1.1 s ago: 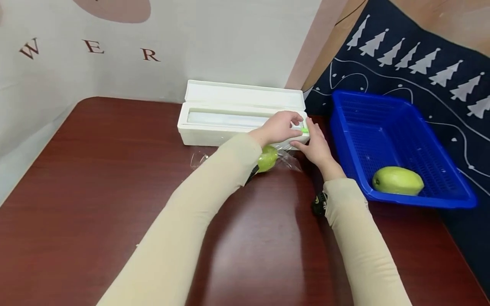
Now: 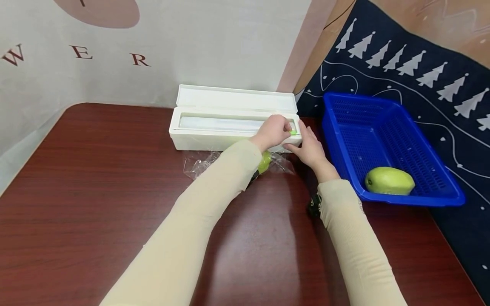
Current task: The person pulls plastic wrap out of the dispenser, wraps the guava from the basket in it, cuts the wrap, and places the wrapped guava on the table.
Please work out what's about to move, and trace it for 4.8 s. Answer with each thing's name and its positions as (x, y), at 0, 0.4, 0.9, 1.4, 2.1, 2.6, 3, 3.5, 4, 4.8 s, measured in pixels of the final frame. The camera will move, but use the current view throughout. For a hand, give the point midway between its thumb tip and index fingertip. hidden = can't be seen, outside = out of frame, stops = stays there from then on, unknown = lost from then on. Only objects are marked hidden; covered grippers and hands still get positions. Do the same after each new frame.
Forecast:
green cutter slider: (293, 133) (289, 133) (271, 132) (237, 128) (202, 128) (196, 126) (179, 126) (170, 125) stops
clear plastic wrap sheet: (207, 164) (207, 164) (207, 164) (207, 164) (207, 164) (207, 164) (207, 164) (207, 164) (207, 164) (236, 157)
left hand: (284, 133) (280, 132) (262, 132) (230, 129) (194, 128) (186, 127) (170, 126) (159, 125) (165, 143) (180, 140)

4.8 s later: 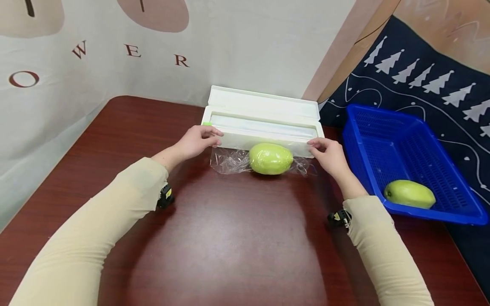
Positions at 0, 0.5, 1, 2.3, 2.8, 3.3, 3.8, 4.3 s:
green guava: (271, 159) (271, 159) (271, 159) (271, 167) (271, 162) (274, 170) (275, 175) (276, 176)
clear plastic wrap sheet: (263, 158) (262, 160) (264, 159) (270, 167) (272, 162) (273, 170) (275, 174) (276, 176)
left hand: (215, 139) (209, 152) (231, 135) (262, 165) (261, 162) (263, 170) (264, 173) (267, 173)
right hand: (303, 147) (302, 160) (302, 164) (270, 167) (291, 180) (283, 171) (284, 168) (272, 178)

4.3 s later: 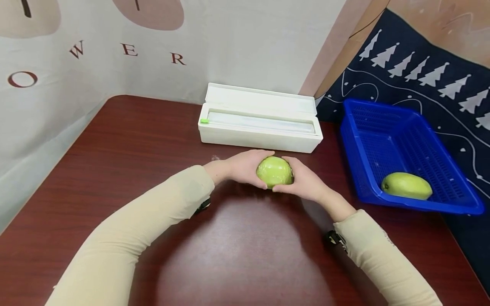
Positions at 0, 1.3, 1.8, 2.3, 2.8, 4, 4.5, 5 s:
green guava: (273, 172) (269, 171) (268, 171) (268, 171) (267, 171) (267, 169) (263, 166) (265, 166)
clear plastic wrap sheet: (273, 172) (258, 171) (260, 169) (261, 168) (264, 169) stops
left hand: (264, 168) (211, 160) (221, 153) (212, 154) (244, 168) (260, 167) (249, 165) (251, 166)

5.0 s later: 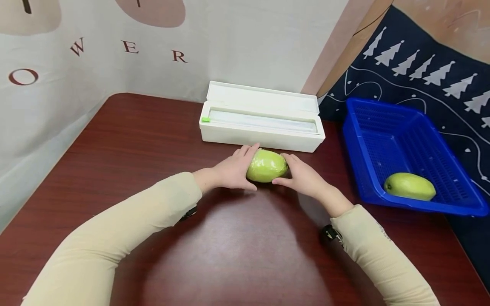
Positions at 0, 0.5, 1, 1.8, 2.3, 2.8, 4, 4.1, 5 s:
green guava: (266, 166) (267, 168) (266, 170) (265, 174) (261, 175) (261, 175) (240, 159) (233, 155) (171, 122)
clear plastic wrap sheet: (266, 166) (267, 168) (266, 170) (265, 174) (261, 175) (261, 175) (240, 159) (233, 155) (171, 122)
left hand: (252, 165) (251, 167) (249, 169) (247, 169) (244, 178) (243, 182) (229, 150) (222, 146) (155, 111)
right hand: (269, 169) (267, 172) (268, 173) (269, 170) (275, 157) (263, 168) (246, 155) (239, 151) (180, 123)

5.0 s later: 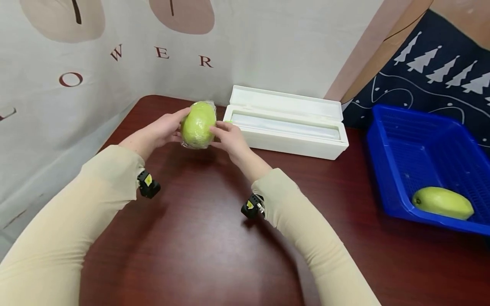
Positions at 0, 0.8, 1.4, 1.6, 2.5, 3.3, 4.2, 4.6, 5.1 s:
green guava: (199, 125) (201, 134) (212, 135) stops
clear plastic wrap sheet: (199, 125) (201, 134) (212, 135) stops
clear plastic wrap sheet: hidden hidden hidden hidden (285, 130) (288, 123) (284, 123) (285, 121) (286, 116)
left hand: (182, 113) (183, 124) (217, 110) (228, 115) (234, 124) (234, 113) (230, 112) (231, 109) (232, 99)
right hand: (205, 125) (203, 137) (274, 136) (306, 133) (325, 136) (332, 123) (327, 121) (327, 119) (334, 113)

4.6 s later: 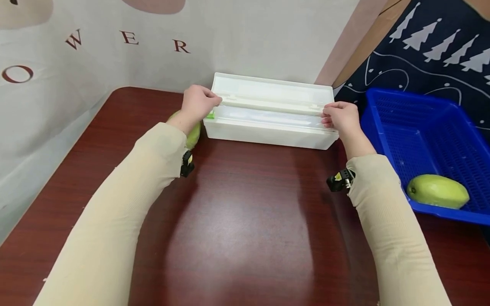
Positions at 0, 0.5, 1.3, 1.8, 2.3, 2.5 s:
clear plastic wrap sheet: (272, 111) (273, 107) (277, 99) (284, 93) (286, 86) (288, 82)
left hand: (211, 100) (212, 89) (206, 69) (203, 53) (199, 35) (196, 25)
right hand: (318, 108) (325, 101) (347, 83) (362, 69) (377, 57) (388, 49)

